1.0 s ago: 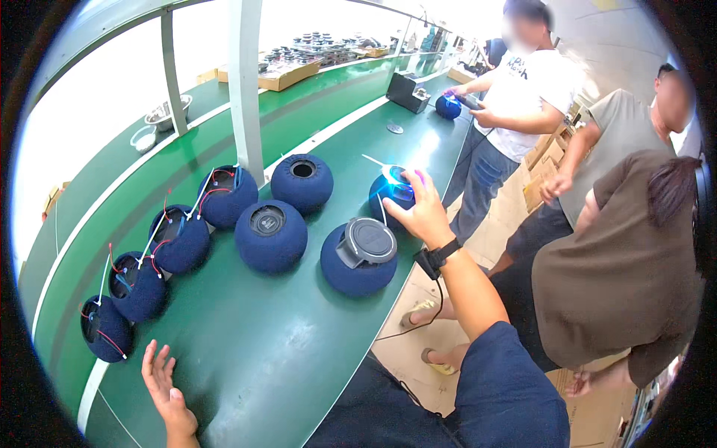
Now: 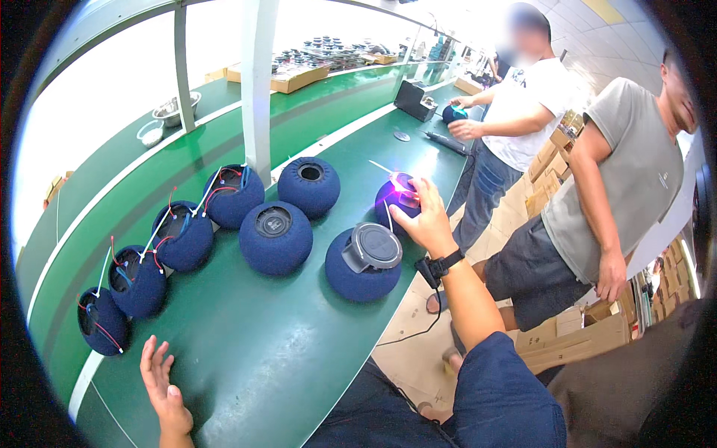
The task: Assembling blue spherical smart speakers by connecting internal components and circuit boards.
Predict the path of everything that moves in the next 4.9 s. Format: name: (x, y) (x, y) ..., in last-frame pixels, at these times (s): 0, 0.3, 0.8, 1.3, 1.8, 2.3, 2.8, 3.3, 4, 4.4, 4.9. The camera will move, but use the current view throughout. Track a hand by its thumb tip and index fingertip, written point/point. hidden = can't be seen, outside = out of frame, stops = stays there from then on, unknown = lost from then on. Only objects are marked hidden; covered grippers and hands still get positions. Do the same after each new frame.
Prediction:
right hand: (394, 210)/(415, 180) (394, 211)/(414, 181) (394, 210)/(414, 181) (396, 209)/(415, 180) (396, 209)/(415, 179) (395, 209)/(415, 181) (396, 209)/(415, 179) (395, 209)/(415, 179) (394, 208)/(415, 179) (391, 201)/(410, 177) (391, 195)/(409, 174)

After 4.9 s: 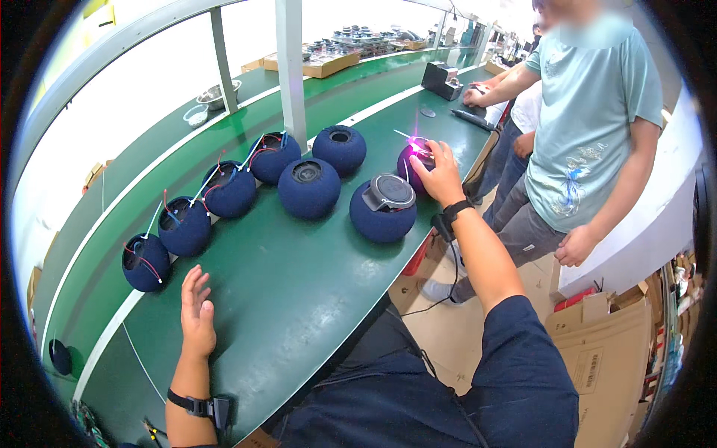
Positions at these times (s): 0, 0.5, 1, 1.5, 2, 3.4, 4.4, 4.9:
blue spherical speaker with LED top: (417, 162) (417, 164) (417, 161) (410, 158) (395, 154) (393, 155) (405, 160) (405, 160)
left hand: (206, 302)/(197, 270) (213, 310)/(203, 276) (212, 310)/(202, 276) (219, 306)/(208, 273) (216, 310)/(204, 279) (247, 324)/(244, 302) (335, 339)/(341, 306) (319, 323)/(326, 295)
right hand: (414, 160)/(431, 142) (417, 162)/(432, 145) (418, 162)/(432, 145) (406, 164)/(424, 140) (389, 166)/(403, 138) (386, 166)/(400, 137) (453, 202)/(464, 194) (429, 295)/(414, 301)

